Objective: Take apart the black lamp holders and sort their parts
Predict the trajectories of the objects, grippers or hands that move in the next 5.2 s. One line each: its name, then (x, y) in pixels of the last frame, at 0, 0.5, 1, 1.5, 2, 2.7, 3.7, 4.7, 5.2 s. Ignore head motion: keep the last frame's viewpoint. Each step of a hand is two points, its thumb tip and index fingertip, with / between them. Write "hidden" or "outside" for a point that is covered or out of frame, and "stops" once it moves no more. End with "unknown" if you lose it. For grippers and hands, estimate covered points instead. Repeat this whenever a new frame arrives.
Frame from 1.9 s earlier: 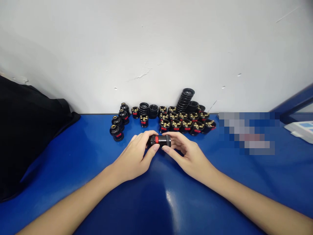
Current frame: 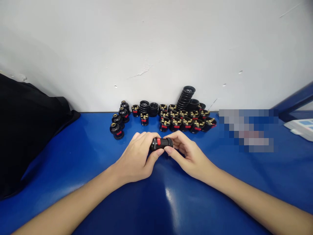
black domed lamp holder cap: (155, 143) (154, 143) (154, 143) (153, 144) (152, 144) (151, 141) (152, 142) (143, 124) (144, 100)
left hand: (161, 149)/(162, 143) (161, 149)/(162, 144) (161, 147)/(161, 143) (161, 148)/(161, 141) (161, 149)/(161, 142) (161, 150)/(158, 137) (161, 152)/(158, 138) (152, 130)/(144, 119) (145, 103)/(145, 103)
right hand: (164, 148)/(165, 144) (164, 148)/(164, 144) (165, 152)/(164, 143) (164, 152)/(163, 140) (164, 152)/(164, 140) (164, 149)/(165, 137) (164, 149)/(164, 135) (164, 150)/(180, 158) (161, 155)/(176, 159)

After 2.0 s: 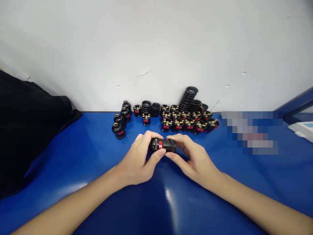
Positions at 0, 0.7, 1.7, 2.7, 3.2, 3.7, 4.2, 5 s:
black domed lamp holder cap: (154, 144) (153, 141) (154, 142) (145, 124) (146, 99) (146, 103) stops
left hand: (164, 149)/(163, 143) (163, 151)/(161, 137) (163, 152)/(160, 138) (154, 130)/(147, 119) (147, 103)/(147, 103) (152, 102)/(151, 98) (166, 155)/(164, 144) (161, 148)/(164, 144)
right hand: (166, 153)/(167, 141) (166, 150)/(167, 137) (166, 149)/(167, 136) (166, 151)/(183, 159) (163, 155)/(179, 160) (165, 152)/(181, 157) (165, 151)/(170, 142) (167, 150)/(166, 143)

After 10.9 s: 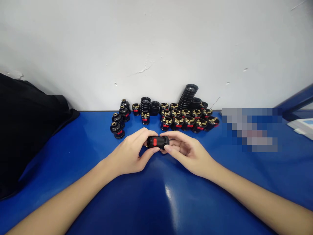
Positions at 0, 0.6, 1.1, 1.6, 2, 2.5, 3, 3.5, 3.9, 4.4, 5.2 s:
black lamp holder body with red switch: (157, 142) (156, 142) (156, 141) (158, 140) (150, 132) (133, 123) (136, 122) (135, 115) stops
black threaded ring: (167, 142) (166, 145) (166, 145) (169, 140) (168, 139) (166, 142) (164, 144) (163, 144) (162, 143) (158, 105) (154, 102)
black capped lamp holder with red switch: (117, 130) (117, 130) (117, 130) (117, 130) (117, 130) (117, 130) (117, 130) (117, 130) hidden hidden (132, 132)
left hand: (157, 148)/(160, 139) (157, 146)/(158, 141) (157, 143)/(155, 142) (158, 147)/(160, 137) (150, 136)/(152, 127) (129, 130)/(141, 122) (136, 130)/(139, 129) (138, 133)/(140, 129) (130, 125)/(130, 122) (136, 130)/(133, 126) (141, 136)/(139, 128)
right hand: (165, 148)/(160, 139) (165, 152)/(163, 139) (166, 153)/(165, 142) (166, 149)/(166, 135) (166, 147)/(166, 133) (165, 149)/(161, 138) (164, 151)/(159, 140) (164, 151)/(158, 140) (164, 152)/(162, 147) (161, 110)/(157, 112) (157, 103)/(156, 103)

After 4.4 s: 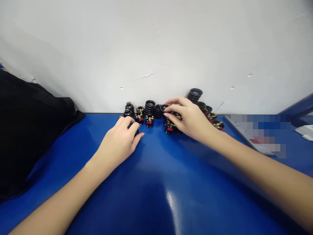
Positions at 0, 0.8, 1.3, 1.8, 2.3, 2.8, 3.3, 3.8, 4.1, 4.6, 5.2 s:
black capped lamp holder with red switch: hidden (139, 135) (151, 140) (162, 144) stops
left hand: (141, 133)/(139, 129) (146, 139)/(145, 131) (161, 142)/(152, 135) (161, 149)/(165, 141) (162, 151)/(165, 141) (164, 152)/(164, 143) (164, 151)/(163, 145) (161, 153)/(162, 142) stops
right hand: (167, 114)/(162, 115) (163, 107)/(161, 106) (164, 142)/(162, 133) (167, 143)/(164, 140) (169, 144)/(166, 142) (168, 147)/(167, 146) (166, 154)/(165, 142) (167, 152)/(168, 136) (166, 153)/(167, 136) (167, 153)/(164, 137) (167, 152)/(164, 138)

